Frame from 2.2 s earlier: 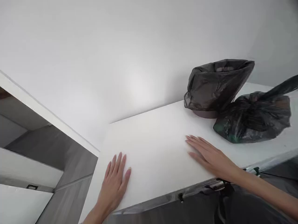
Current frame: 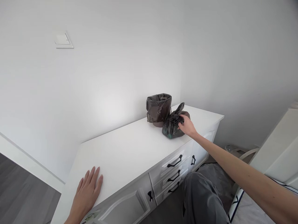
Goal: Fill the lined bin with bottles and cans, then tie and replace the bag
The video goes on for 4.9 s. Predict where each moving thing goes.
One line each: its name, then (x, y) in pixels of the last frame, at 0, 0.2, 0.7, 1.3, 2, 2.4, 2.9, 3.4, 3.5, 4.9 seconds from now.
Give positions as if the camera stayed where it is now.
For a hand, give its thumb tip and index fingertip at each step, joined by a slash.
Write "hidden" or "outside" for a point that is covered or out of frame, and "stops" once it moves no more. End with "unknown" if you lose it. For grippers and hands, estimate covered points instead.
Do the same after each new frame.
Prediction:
black plastic bag: (175, 124) (174, 125) (148, 145) (145, 153) (135, 155) (130, 157) (132, 161) (131, 164) (132, 164) (127, 155)
left hand: (101, 180)/(99, 168) (102, 179)/(99, 168) (116, 169)/(118, 157) (137, 154)/(135, 137) (111, 145)/(113, 145) unknown
right hand: (180, 123)/(179, 115) (171, 125)/(175, 115) (153, 146)/(149, 131) (141, 153)/(137, 142) (155, 147)/(153, 144) (150, 159)/(140, 149) (143, 170)/(138, 173) (151, 201)/(140, 183) (148, 200)/(139, 180) (140, 155)/(136, 149)

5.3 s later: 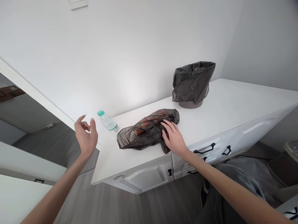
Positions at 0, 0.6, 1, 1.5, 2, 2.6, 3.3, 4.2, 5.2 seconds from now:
black plastic bag: (149, 130) (152, 131) (154, 132) (157, 132) (151, 136) (151, 136) (152, 134) (153, 132) (150, 138)
clear bottle with teal cap: hidden (159, 134) (159, 133) (136, 140) (120, 136) (99, 131) stops
orange soda can: (142, 128) (142, 128) (142, 128) (142, 128) (142, 128) (142, 128) (142, 128) (135, 139) (99, 150)
left hand: (96, 119)/(89, 116) (158, 139)/(159, 136) (163, 137)/(154, 137) (122, 144)/(119, 142) unknown
right hand: (164, 132)/(160, 123) (173, 129)/(172, 127) (174, 129)/(173, 127) (175, 129)/(174, 128) (175, 130)/(174, 129) stops

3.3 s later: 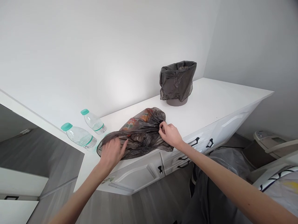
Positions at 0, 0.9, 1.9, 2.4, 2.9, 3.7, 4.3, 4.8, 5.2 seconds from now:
black plastic bag: (140, 134) (140, 133) (137, 138) (137, 138) (141, 134) (142, 136) (139, 142) (137, 142) (136, 146)
orange soda can: (129, 125) (120, 141) (81, 157) (83, 154) stops
orange soda can: (145, 116) (145, 116) (145, 116) (145, 116) (145, 116) (134, 169) (73, 176) (70, 175) (70, 175)
left hand: (127, 141)/(119, 144) (120, 149)/(113, 136) (87, 152)/(68, 149) (92, 158)/(84, 151) (141, 132)/(144, 126) (120, 167)/(120, 154) (79, 167)/(61, 161) unknown
right hand: (161, 129)/(160, 128) (161, 129)/(160, 128) (161, 130)/(160, 129) (161, 130)/(160, 130) (161, 130)/(160, 129) (161, 130)/(160, 129) (161, 131)/(160, 131) (160, 131)/(159, 130) (151, 150)/(151, 148)

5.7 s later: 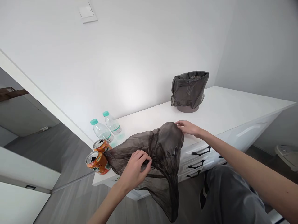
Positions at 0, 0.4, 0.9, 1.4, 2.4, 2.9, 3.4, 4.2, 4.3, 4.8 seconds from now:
black plastic bag: (154, 156) (153, 155) (167, 147) (167, 140) (163, 144) (162, 134) (165, 133) (170, 137) (163, 135) (159, 145)
left hand: (150, 162)/(152, 162) (142, 171)/(145, 169) (145, 149)/(140, 142) unknown
right hand: (175, 127)/(174, 126) (169, 132)/(169, 128) (189, 122)/(191, 121) (184, 121)/(183, 119) (195, 154)/(184, 135) (192, 133)/(194, 138) (189, 135)/(191, 138) (189, 154)/(195, 153) (176, 143)/(179, 143) (157, 130)/(157, 136)

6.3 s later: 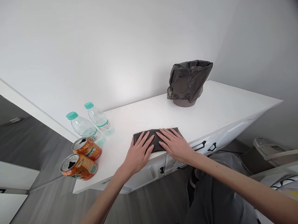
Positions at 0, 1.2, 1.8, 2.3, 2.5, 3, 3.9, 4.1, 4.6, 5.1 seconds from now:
black plastic bag: (156, 139) (202, 115) (209, 112) (206, 114) stops
left hand: (152, 148)/(155, 135) (140, 141)/(136, 135) (143, 144)/(138, 135) stops
right hand: (162, 144)/(157, 133) (191, 120)/(186, 113) (189, 125)/(184, 113) (164, 131)/(165, 123) (164, 131)/(165, 122) (164, 132)/(165, 123) (164, 130)/(165, 122) (165, 129)/(165, 121) (165, 129)/(164, 122) (177, 82)/(174, 68)

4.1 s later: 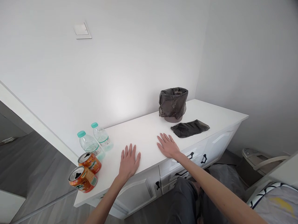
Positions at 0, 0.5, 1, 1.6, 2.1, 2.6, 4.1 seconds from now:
small bin with black liner: (173, 105) (173, 105) (173, 105) (163, 105) (137, 125) (136, 129) (142, 127)
left hand: (140, 154)/(135, 146) (140, 154)/(135, 146) (137, 154)/(133, 145) (137, 156)/(134, 147) (137, 157)/(134, 148) (137, 157)/(130, 149) (101, 127)/(96, 119)
right hand: (158, 143)/(158, 136) (158, 143)/(158, 136) (164, 106)/(161, 96) (165, 102)/(165, 101) (147, 121)/(147, 120) (143, 126)/(143, 125) (168, 139)/(165, 138)

